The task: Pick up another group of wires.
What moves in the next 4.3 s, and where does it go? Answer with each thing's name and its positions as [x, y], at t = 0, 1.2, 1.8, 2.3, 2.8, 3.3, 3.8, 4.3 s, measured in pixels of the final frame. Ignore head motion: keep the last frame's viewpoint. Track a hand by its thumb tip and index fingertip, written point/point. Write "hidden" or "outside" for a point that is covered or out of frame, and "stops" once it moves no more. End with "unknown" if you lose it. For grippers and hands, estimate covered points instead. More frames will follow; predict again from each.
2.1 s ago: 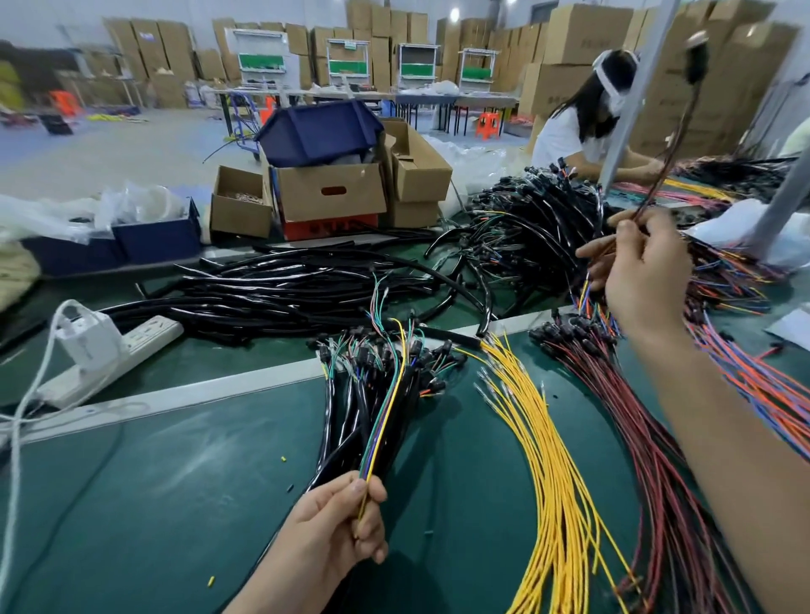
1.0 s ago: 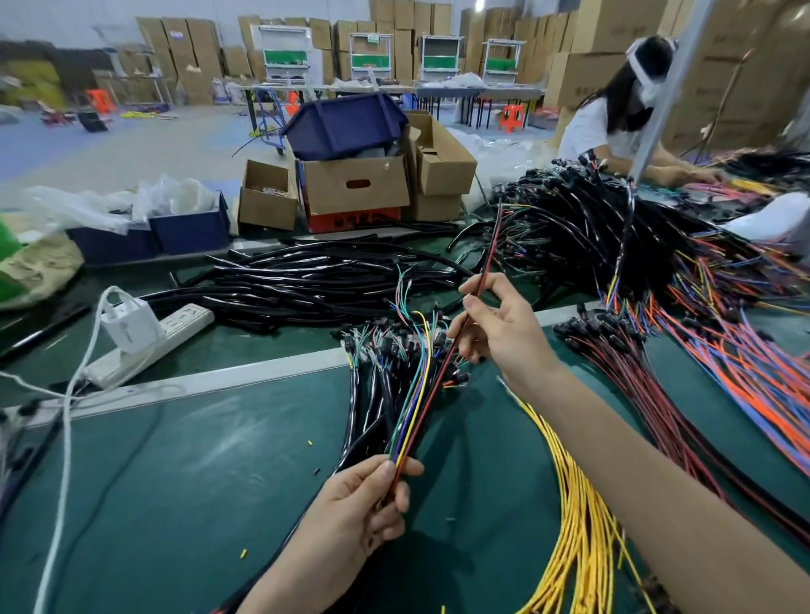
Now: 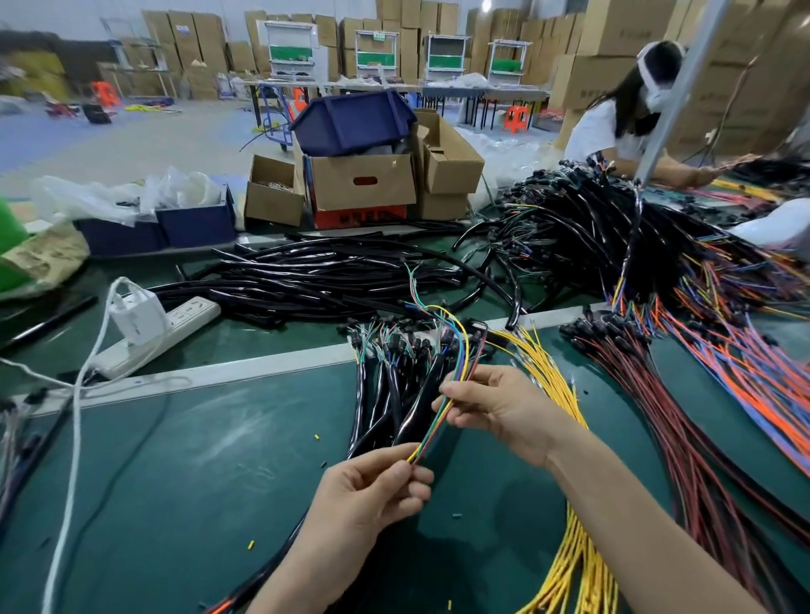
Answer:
orange and blue wire pair: hidden hidden hidden [789, 384] outside [527, 367] [477, 388] [470, 393]
left hand: [410, 475]/[432, 456] [415, 476]/[435, 470] [413, 493]/[429, 508] [418, 503]/[432, 517] [420, 497]/[440, 501] [416, 478]/[425, 491] [420, 484]/[441, 486] [420, 479]/[439, 480]
right hand: [441, 389]/[440, 390] [415, 432]/[424, 419] [739, 395]/[743, 394] [774, 404]/[783, 402] outside [534, 325]/[515, 356] [473, 353]/[461, 383] [471, 349]/[475, 404]

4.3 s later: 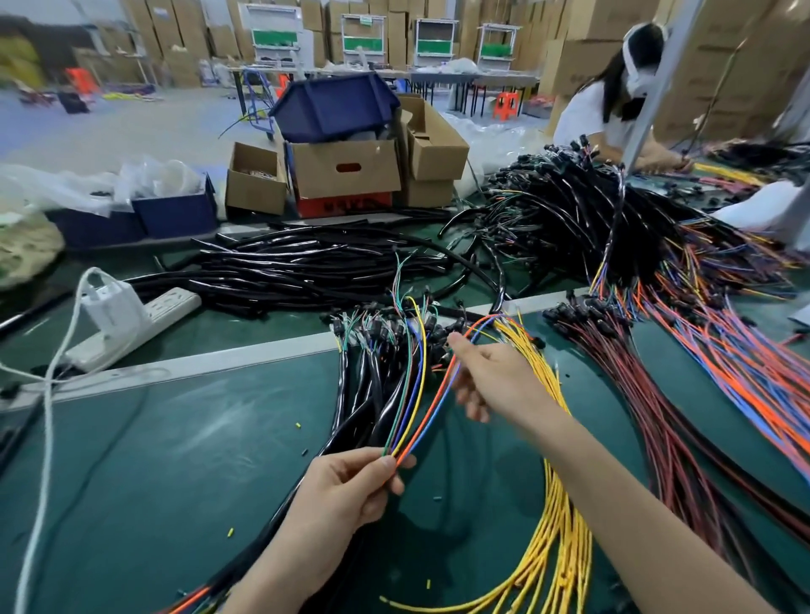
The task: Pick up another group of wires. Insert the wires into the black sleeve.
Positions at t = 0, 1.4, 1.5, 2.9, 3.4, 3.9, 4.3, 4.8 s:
multicolored wire bundle: [410, 386] [419, 391] [419, 390] [422, 409] [431, 405] hidden hidden hidden
red and black wire pair: hidden [455, 363] [455, 363] [452, 381] [466, 377] hidden hidden hidden
orange and blue wire pair: [448, 377] [491, 429] [491, 428] [474, 436] [491, 442] hidden hidden hidden
left hand: [397, 463]/[416, 464] [313, 432]/[346, 421] [323, 428]/[350, 422] [337, 427]/[350, 419] [300, 419]/[312, 409] unknown
right hand: [450, 334]/[453, 388] [364, 430]/[363, 431] [364, 432]/[363, 432] [347, 443]/[342, 429] [365, 448]/[352, 430] unknown

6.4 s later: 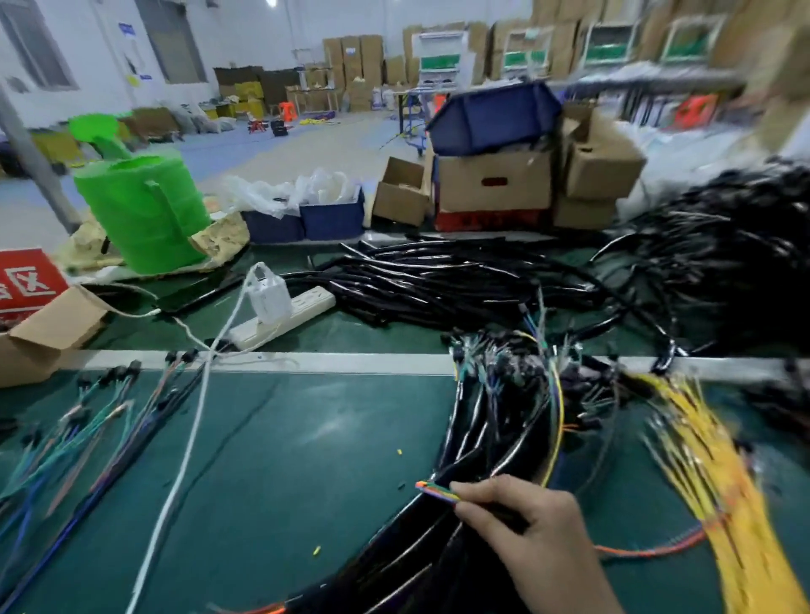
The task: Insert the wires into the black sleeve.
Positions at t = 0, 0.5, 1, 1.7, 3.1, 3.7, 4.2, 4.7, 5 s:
multicolored wire bundle: [544, 479] [547, 473] [549, 469] [571, 460] [568, 483] [570, 469] [574, 477] stops
red and black wire pair: [605, 449] [612, 446] [617, 443] [633, 437] [624, 464] [640, 445] stops
orange and blue wire pair: [633, 552] [652, 547] [667, 543] [680, 557] [679, 567] [713, 569] stops
black sleeve: hidden hidden [418, 287] [298, 501] [324, 540] [342, 574] [348, 582] [348, 590] [347, 602]

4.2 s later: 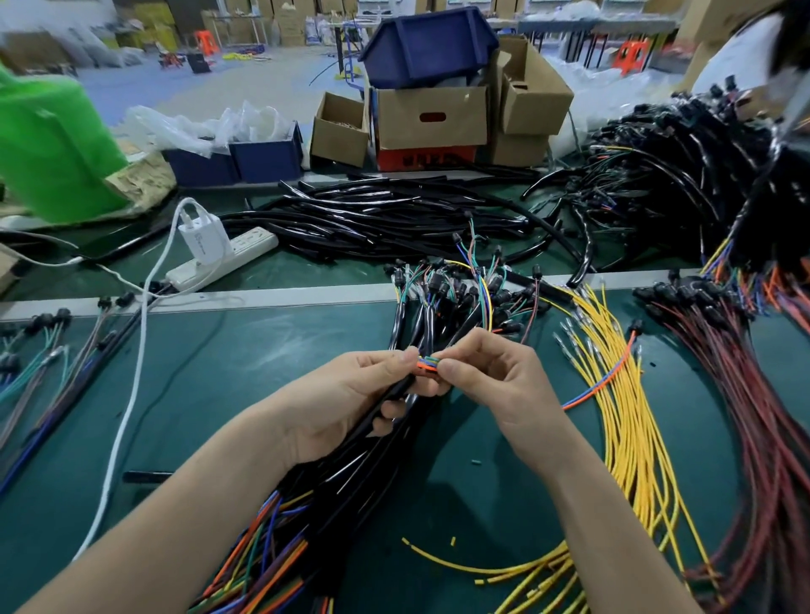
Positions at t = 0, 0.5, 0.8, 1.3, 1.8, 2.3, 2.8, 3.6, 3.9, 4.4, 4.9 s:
multicolored wire bundle: [478, 352] [478, 351] [478, 351] [478, 349] [476, 354] [476, 352] [486, 369] [483, 354] [482, 355] [484, 361] [487, 371]
red and black wire pair: [530, 322] [529, 321] [528, 319] [529, 316] [527, 321] [528, 320] [532, 340] [530, 327] [529, 327] [528, 329] [529, 336]
black sleeve: [291, 449] [291, 453] [290, 461] [293, 454] [291, 447] [286, 441] [254, 432] [276, 432] [275, 436] [268, 444] [237, 440]
left hand: [422, 353]/[447, 383] [431, 358]/[439, 381] [432, 362]/[442, 349] [423, 353]/[434, 358] [433, 369]/[430, 383] [428, 361]/[417, 374] [409, 377]/[402, 378] [400, 369]/[429, 349] [401, 375]/[436, 369] [412, 388]/[440, 390] [421, 400]/[425, 421]
right hand: [437, 366]/[440, 368] [439, 368]/[441, 370] [438, 367]/[447, 372] [435, 373]/[440, 368] [431, 376]/[444, 373] [431, 374]/[443, 370] [412, 387]/[423, 391] [430, 369]/[420, 357] [430, 373]/[418, 362] [428, 379]/[423, 379] [425, 401]/[431, 397]

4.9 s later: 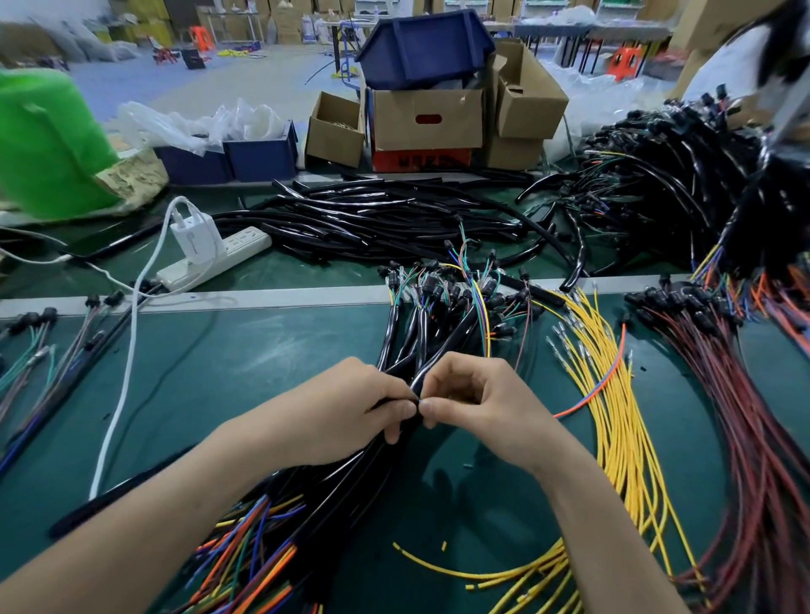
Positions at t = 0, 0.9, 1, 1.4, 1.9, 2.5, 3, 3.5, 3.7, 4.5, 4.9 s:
multicolored wire bundle: [481, 375] [479, 371] [478, 369] [481, 315] [529, 143] [487, 385] [479, 443] [467, 434] [461, 420] [462, 412] [480, 419]
orange and blue wire pair: [567, 411] [560, 400] [561, 400] [542, 302] [529, 141] [457, 394] [550, 443] [481, 434] [454, 422] [441, 416] [466, 422]
black sleeve: [228, 443] [253, 461] [251, 463] [267, 400] [257, 294] [216, 434] [238, 461] [242, 458] [235, 450] [239, 447] [261, 462]
left hand: [415, 403]/[418, 424] [422, 392]/[410, 397] [421, 385]/[408, 399] [425, 327]/[423, 351] [421, 128]/[420, 171] [351, 381]/[338, 397] [385, 429]/[374, 460] [393, 430]/[374, 463] [385, 412]/[367, 446] [385, 404]/[369, 437] [410, 413]/[394, 447]
right hand: [419, 404]/[425, 400] [420, 391]/[428, 396] [422, 379]/[440, 381] [422, 274]/[446, 303] [547, 176]/[582, 192] [535, 393]/[527, 341] [400, 434]/[429, 451] [388, 455]/[409, 397] [427, 435]/[477, 421] [450, 402]/[489, 417] [424, 420]/[479, 429]

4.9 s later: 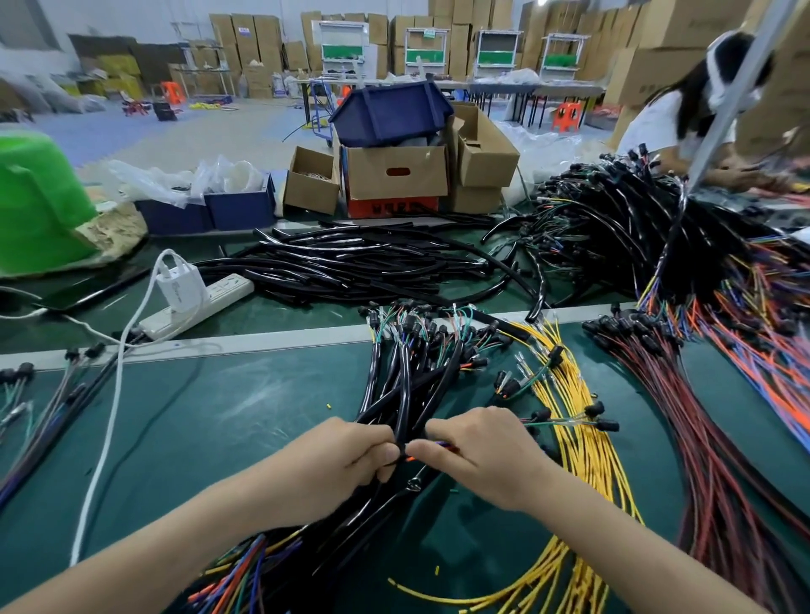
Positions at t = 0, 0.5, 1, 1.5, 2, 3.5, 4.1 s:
multicolored wire bundle: [462, 443] [462, 451] [462, 436] [455, 433] [463, 440] [443, 433] [456, 426]
orange and blue wire pair: [449, 447] [450, 456] [453, 438] [447, 436] hidden [434, 436] [449, 427]
black sleeve: [259, 500] [271, 501] [265, 489] [265, 476] [287, 482] [265, 462] [285, 450]
left hand: [398, 443]/[385, 476] [390, 465]/[358, 481] [379, 445]/[349, 466] [374, 440]/[339, 464] [406, 438]/[394, 468] [351, 429]/[331, 462] [378, 410]/[355, 447]
right hand: [411, 448]/[462, 454] [414, 499]/[476, 458] [426, 452]/[475, 441] [437, 456]/[464, 438] [422, 445]/[420, 447] [427, 413]/[446, 429] [452, 439]/[471, 441]

